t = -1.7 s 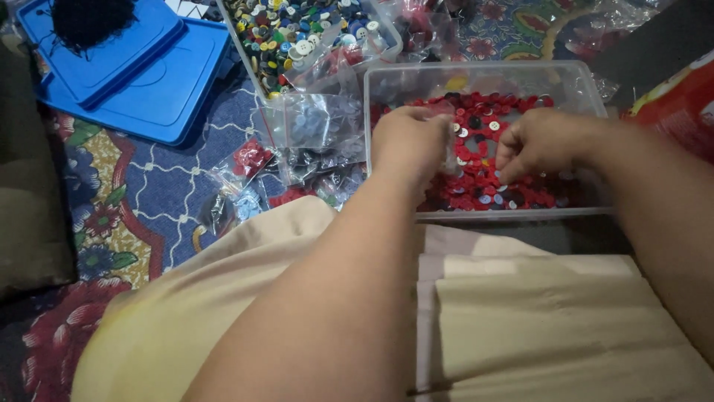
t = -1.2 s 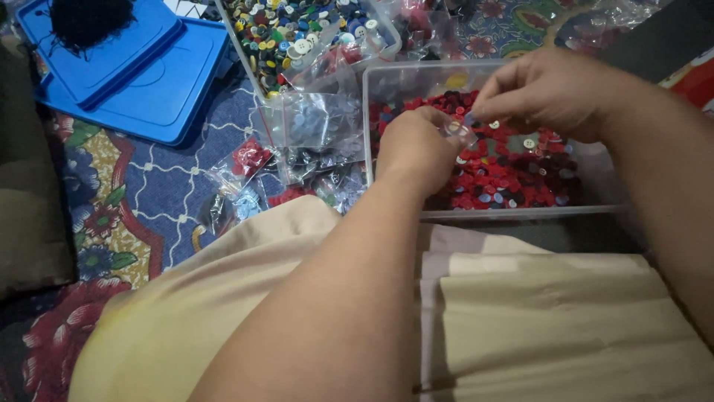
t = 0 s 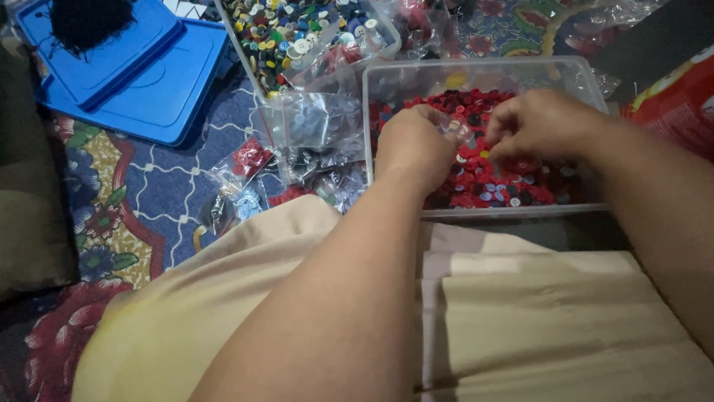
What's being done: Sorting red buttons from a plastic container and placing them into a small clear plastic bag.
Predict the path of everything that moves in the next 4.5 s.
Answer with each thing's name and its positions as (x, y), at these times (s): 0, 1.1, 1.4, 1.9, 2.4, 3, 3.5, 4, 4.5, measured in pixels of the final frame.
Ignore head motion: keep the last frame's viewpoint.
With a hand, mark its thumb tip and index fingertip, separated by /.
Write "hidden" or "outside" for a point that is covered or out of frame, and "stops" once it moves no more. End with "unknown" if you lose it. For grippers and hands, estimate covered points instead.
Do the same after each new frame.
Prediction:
small clear plastic bag: (455, 131) (457, 135) (458, 137) (458, 136) (470, 129) (501, 175) (532, 192) (523, 184) (500, 154)
left hand: (455, 140)/(444, 132) (457, 152)/(444, 133) (456, 150)/(443, 133) (458, 152)/(444, 133) (481, 154)/(454, 122) (499, 160)/(495, 138) (526, 191)/(518, 182) (520, 174)/(515, 173) (516, 185)/(505, 167)
right hand: (498, 162)/(495, 155) (496, 129)/(493, 134) (500, 192)/(506, 185) (497, 125)/(500, 130) (489, 128)/(488, 140) (530, 163)/(515, 150) (574, 174)/(561, 162) (539, 165)/(527, 166) (520, 168)/(508, 152)

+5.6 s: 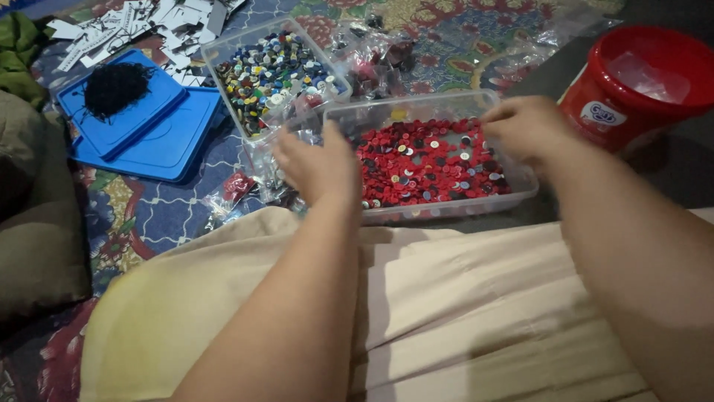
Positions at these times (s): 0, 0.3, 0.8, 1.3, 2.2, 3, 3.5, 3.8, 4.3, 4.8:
small clear plastic bag: hidden hidden hidden hidden (490, 115) (439, 151) (406, 135) (412, 140) (425, 169) (419, 150)
left hand: (332, 128)/(287, 129) (388, 129)/(351, 108) (411, 142)/(396, 138) (417, 152)/(405, 150) (428, 142)/(419, 156) (426, 124)/(427, 132) (374, 112)/(376, 109) (376, 121)/(369, 115) (436, 150)/(422, 154) (407, 155)/(411, 148)
right hand: (486, 134)/(484, 128) (528, 113)/(518, 108) (517, 91)/(519, 117) (513, 133)/(513, 129) (518, 101)/(520, 79) (445, 108)/(449, 104) (430, 137)/(429, 132) (437, 135)/(434, 118) (428, 137)/(440, 119) (423, 148)/(422, 140)

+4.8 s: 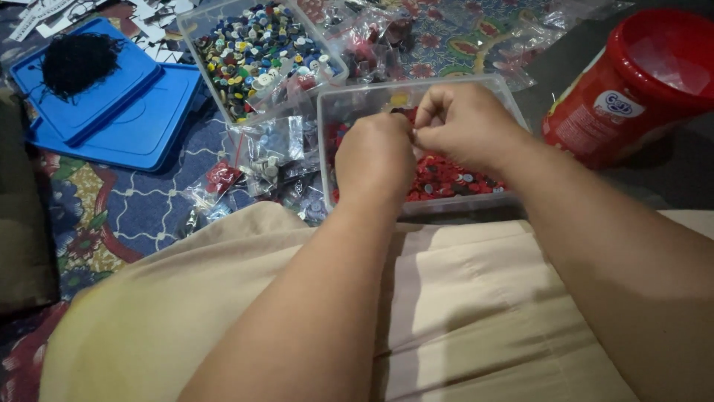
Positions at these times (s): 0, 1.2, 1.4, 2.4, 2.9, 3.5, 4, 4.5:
small clear plastic bag: (414, 145) (423, 106) (426, 100) (420, 124) (428, 115) (450, 117) (396, 139) (388, 164)
left hand: (401, 150)/(405, 144) (405, 135)/(404, 117) (404, 127)/(400, 108) (412, 124)/(408, 120) (414, 123)/(407, 129) (302, 105)/(302, 115) (392, 113)/(368, 120) (388, 146)/(375, 152)
right hand: (418, 143)/(417, 135) (447, 84)/(449, 45) (452, 62)/(457, 58) (431, 108)/(432, 79) (440, 93)/(442, 71) (467, 109)/(464, 86) (400, 132)/(408, 115) (386, 141)/(395, 135)

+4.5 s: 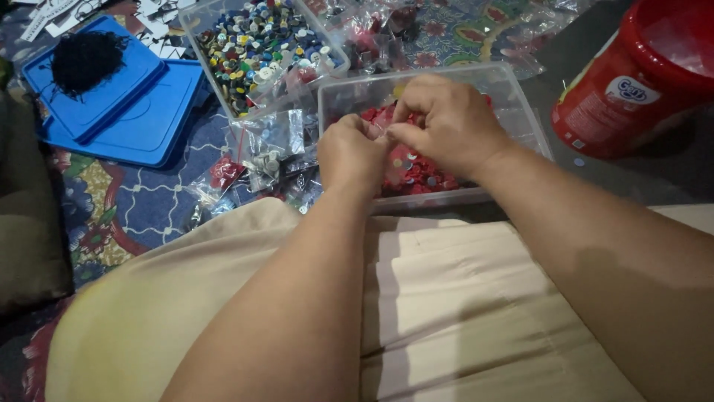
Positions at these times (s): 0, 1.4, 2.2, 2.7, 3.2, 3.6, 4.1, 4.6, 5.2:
small clear plastic bag: (390, 156) (402, 145) stops
left hand: (390, 137)/(377, 143) (401, 164)/(394, 141) (401, 160)/(388, 141) (403, 165)/(390, 144) (391, 167)/(393, 138) (393, 162)/(389, 136) (393, 165)/(386, 136) (401, 159)/(391, 135) (401, 160)/(391, 138)
right hand: (388, 132)/(397, 125) (487, 140)/(476, 130) (463, 149)/(461, 142) (461, 156)/(463, 159) (437, 135)/(440, 138) (432, 132)/(428, 127) (425, 128)/(424, 126) (436, 165)/(428, 163) (437, 169)/(445, 165)

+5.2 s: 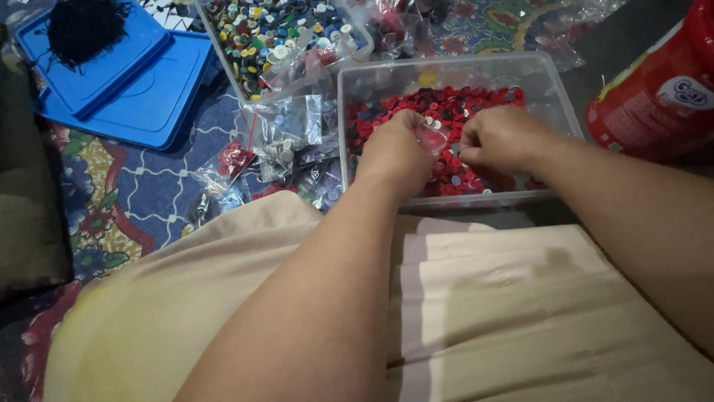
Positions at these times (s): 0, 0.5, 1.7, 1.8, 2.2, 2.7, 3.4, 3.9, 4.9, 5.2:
small clear plastic bag: (431, 140) (430, 137) (430, 137) (427, 130) (412, 124) (416, 128) (422, 131) (412, 121) (416, 125) (417, 125)
left hand: (433, 153)/(422, 127) (433, 152)/(420, 124) (442, 154)/(423, 134) (429, 139)/(419, 128) (417, 138)/(403, 117) (423, 137)/(403, 122) (417, 159)/(416, 126) (415, 134)/(411, 126) (414, 146)/(409, 123) (415, 144)/(407, 118)
right hand: (466, 163)/(474, 159) (475, 152)/(474, 152) (430, 134)/(429, 134) (438, 116)/(428, 113) (460, 158)/(457, 153) (448, 162)/(443, 156) (441, 109)/(440, 114) (440, 103)/(432, 107) (439, 95)/(433, 96) (468, 114)/(459, 106)

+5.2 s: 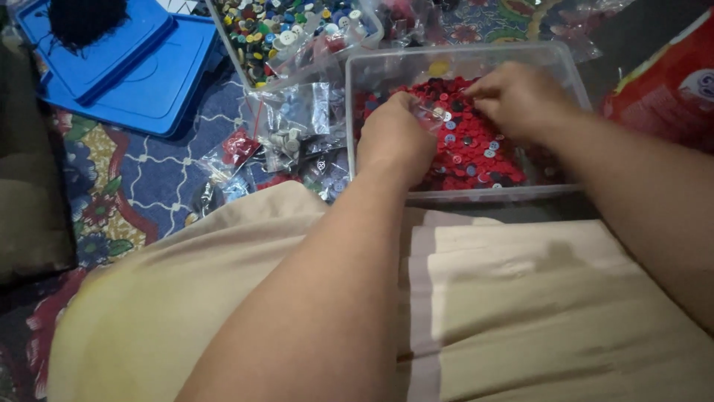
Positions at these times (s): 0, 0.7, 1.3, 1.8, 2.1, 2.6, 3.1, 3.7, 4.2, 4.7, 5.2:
small clear plastic bag: (426, 116) (427, 121) (429, 125) (432, 126) stops
left hand: (424, 136)/(416, 109) (434, 134)/(415, 115) (424, 144)/(419, 122) (426, 142)/(420, 123) (425, 148)/(425, 129) (429, 146)/(423, 120) (428, 147)/(425, 126) (428, 147)/(424, 121) (428, 152)/(424, 119) (437, 144)/(426, 122) (426, 149)/(422, 118)
right hand: (478, 106)/(469, 98) (486, 132)/(465, 137) (500, 133)/(498, 128) (500, 141)/(503, 139) (491, 102)/(488, 105) (484, 110)/(484, 106) (488, 113)/(490, 114) (483, 103)/(491, 115) (471, 96)/(472, 106) (477, 129)/(482, 130) (461, 105)/(462, 107)

